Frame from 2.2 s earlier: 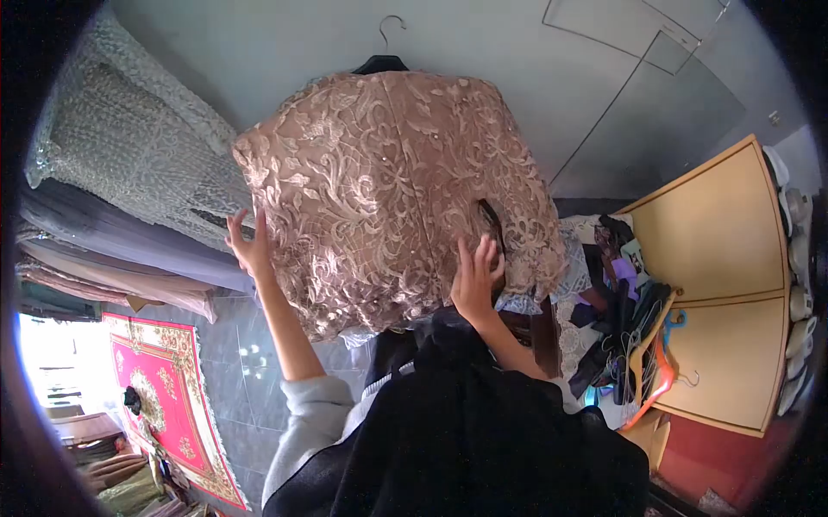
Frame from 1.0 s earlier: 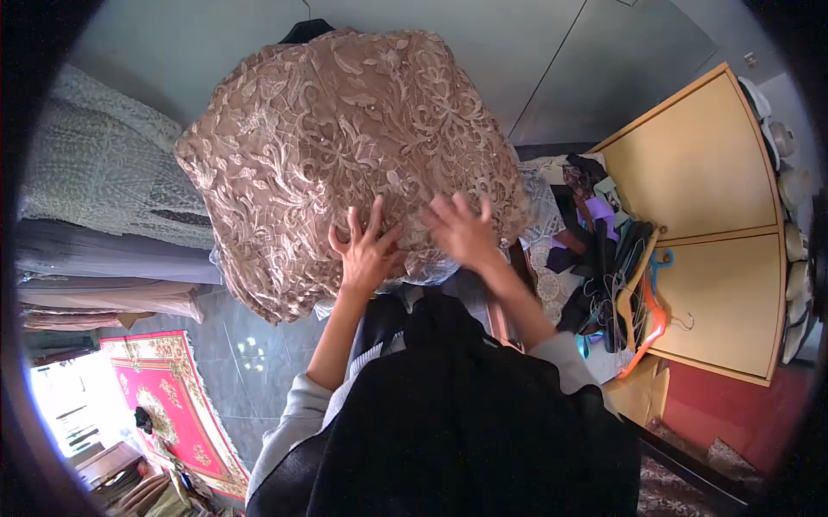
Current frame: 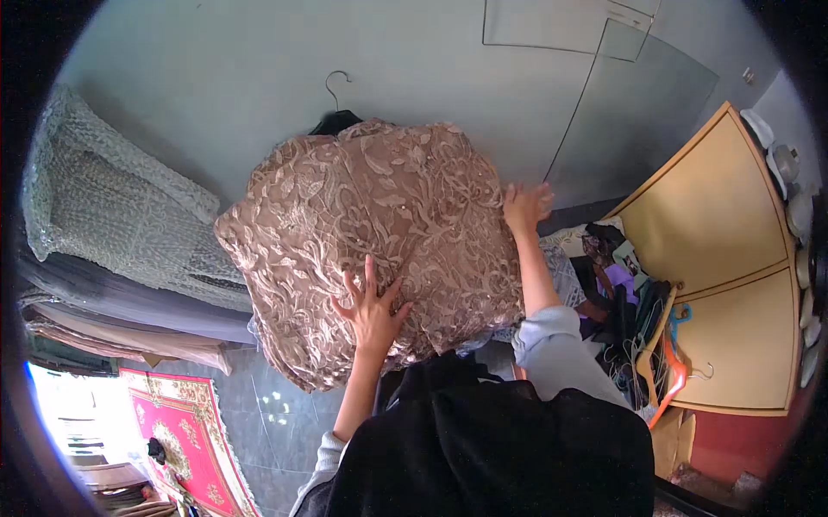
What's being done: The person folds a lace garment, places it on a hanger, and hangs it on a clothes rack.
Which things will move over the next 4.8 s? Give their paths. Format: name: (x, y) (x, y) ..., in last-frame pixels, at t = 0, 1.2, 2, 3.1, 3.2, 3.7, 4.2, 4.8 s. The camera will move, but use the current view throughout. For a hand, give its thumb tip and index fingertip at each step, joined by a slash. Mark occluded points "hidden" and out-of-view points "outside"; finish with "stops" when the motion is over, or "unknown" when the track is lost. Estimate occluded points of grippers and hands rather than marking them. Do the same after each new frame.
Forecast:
dusty pink lace garment: (373, 246) (348, 270) (340, 272) (344, 256) (349, 252) (343, 244) (304, 311) (365, 440)
black clothes hanger: (338, 121) (338, 121) (338, 121) (338, 121) (337, 119) (319, 114) (272, 138) (405, 436)
left hand: (410, 307)/(398, 282) (283, 314)/(258, 314) (264, 279)/(264, 278) (253, 173)/(249, 165) (264, 160)/(259, 154) (271, 174)/(259, 153) (217, 220)/(206, 199) (351, 448)/(335, 427)
right hand: (495, 194)/(499, 178) (350, 341)/(331, 324) (321, 352)/(303, 344) (356, 112)/(365, 107) (352, 116)/(365, 111) (331, 113)/(340, 97) (301, 120)/(321, 87) (345, 418)/(385, 380)

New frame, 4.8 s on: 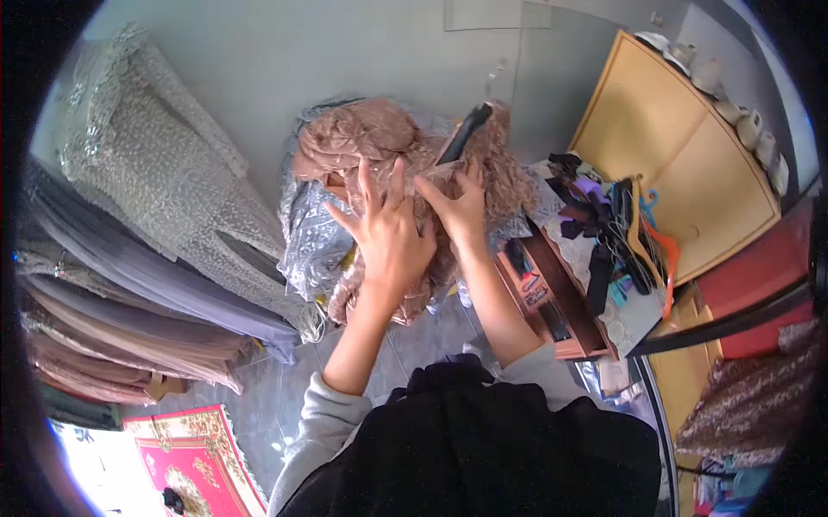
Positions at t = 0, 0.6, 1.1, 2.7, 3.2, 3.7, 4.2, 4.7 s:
dusty pink lace garment: (433, 220) (544, 288) (660, 375) hidden hidden hidden hidden hidden
black clothes hanger: (471, 127) (632, 193) (710, 356) hidden hidden hidden hidden hidden
left hand: (424, 221)/(411, 192) (541, 162)/(557, 111) (666, 266)/(683, 251) unknown
right hand: (420, 180)/(439, 173) (640, 306)/(618, 254) (685, 430)/(691, 390) unknown

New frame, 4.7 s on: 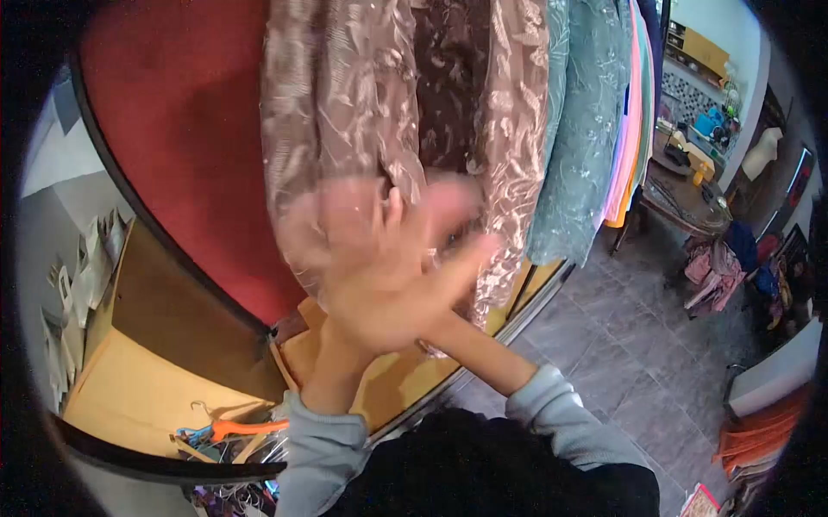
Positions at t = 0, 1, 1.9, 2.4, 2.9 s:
dusty pink lace garment: (382, 142) (416, 185) (432, 158) (439, 194) (434, 188)
left hand: (423, 242)/(426, 195) (463, 156)/(434, 122) (450, 185)/(437, 186) (478, 318)/(481, 304) (423, 316)/(374, 289)
right hand: (354, 266)/(350, 219) (480, 241)/(471, 241) (604, 76)/(618, 70) (511, 198)/(510, 167) (479, 364)/(469, 355)

